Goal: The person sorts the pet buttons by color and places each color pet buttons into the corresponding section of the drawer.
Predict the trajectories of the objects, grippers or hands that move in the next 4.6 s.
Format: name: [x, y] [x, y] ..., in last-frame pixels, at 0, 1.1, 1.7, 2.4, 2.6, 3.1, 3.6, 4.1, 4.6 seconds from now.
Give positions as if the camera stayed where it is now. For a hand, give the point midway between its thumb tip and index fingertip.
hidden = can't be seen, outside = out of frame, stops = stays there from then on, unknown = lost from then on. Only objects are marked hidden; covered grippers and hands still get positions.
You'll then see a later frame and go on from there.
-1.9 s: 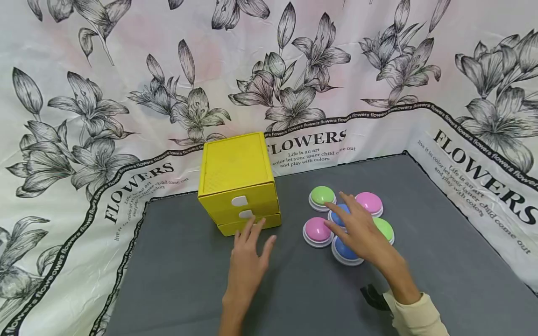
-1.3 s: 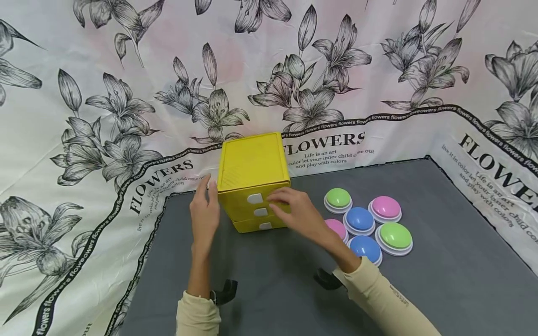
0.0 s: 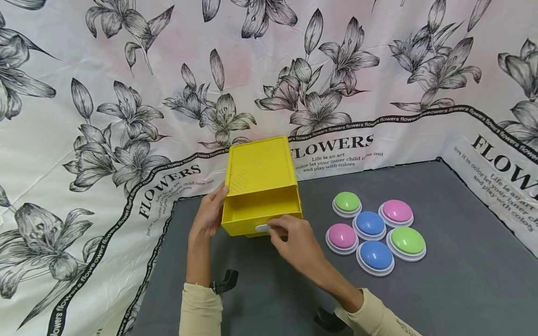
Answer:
green pet button: [346, 203] [346, 203] [341, 204] [331, 184] [319, 172] [238, 205] [239, 214] [239, 218] [247, 217]
right hand: [273, 228] [334, 198] [341, 204] [331, 184] [318, 172] [240, 206] [241, 215] [246, 221] [265, 209]

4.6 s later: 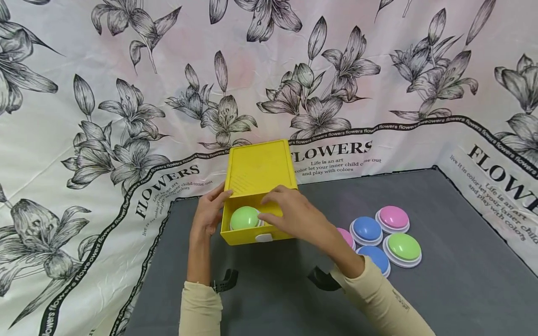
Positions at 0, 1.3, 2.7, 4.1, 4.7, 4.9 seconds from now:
green pet button: [403, 248] hidden [357, 210] [271, 207] [273, 214] [273, 213]

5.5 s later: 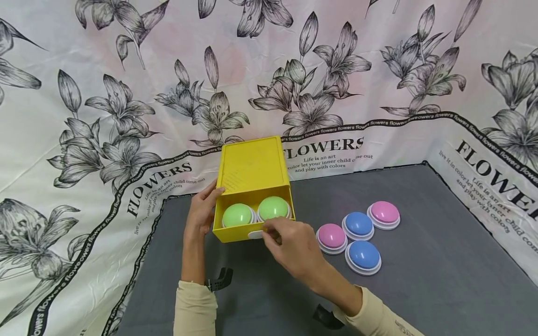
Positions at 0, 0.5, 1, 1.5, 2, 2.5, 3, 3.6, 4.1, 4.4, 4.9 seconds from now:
yellow drawer with white handle: [254, 228] [253, 224] [253, 205] [253, 200] stops
yellow drawer with white handle: hidden hidden [257, 217] [257, 217] [257, 217] [258, 216] [259, 225] [259, 236] stops
right hand: [267, 230] [259, 231] [260, 207] [259, 201] [267, 206] [265, 215] [266, 233] [268, 255] [301, 216] [321, 215] [322, 237]

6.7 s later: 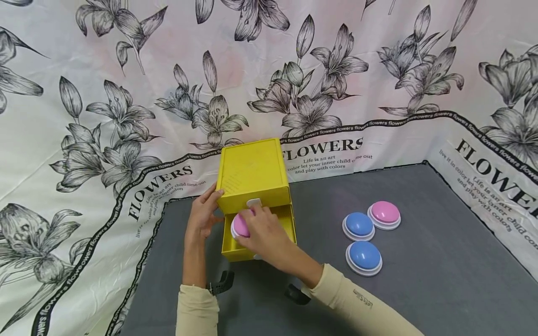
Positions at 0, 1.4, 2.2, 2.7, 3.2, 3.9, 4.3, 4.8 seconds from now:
pink pet button: [243, 225] [242, 238] stops
pink pet button: [384, 214] [384, 214] [384, 214] [377, 215] [379, 214] [350, 198] [305, 208] [272, 224]
right hand: [243, 225] [249, 225] [355, 201] [379, 215] [380, 214] [348, 199] [306, 210] [274, 227]

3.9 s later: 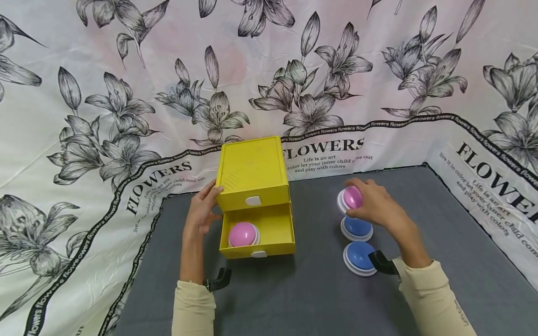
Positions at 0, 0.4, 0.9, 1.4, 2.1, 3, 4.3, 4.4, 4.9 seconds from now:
yellow drawer with white handle: [262, 236] [262, 236] [262, 236] [262, 236] [262, 236] [258, 246] [256, 215] stops
pink pet button: [351, 199] [307, 208] [273, 223] [267, 227] [268, 231] [275, 229] hidden hidden hidden
right hand: [349, 199] [306, 210] [274, 226] [270, 230] [267, 227] [264, 254] [267, 217] [269, 222] [266, 229]

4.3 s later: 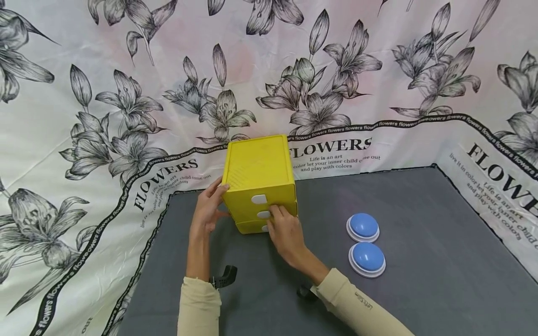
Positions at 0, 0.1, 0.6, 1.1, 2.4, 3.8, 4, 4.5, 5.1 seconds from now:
yellow drawer with white handle: [263, 228] [263, 228] [265, 227] [266, 238] [268, 247] stops
blue pet button: [363, 226] [363, 226] [363, 226] [363, 226] [363, 226] [326, 219] [300, 226] [255, 242] [248, 248]
right hand: [273, 217] [275, 221] [272, 229] [277, 251] [330, 214] [323, 217] [300, 225] [259, 247] [248, 250]

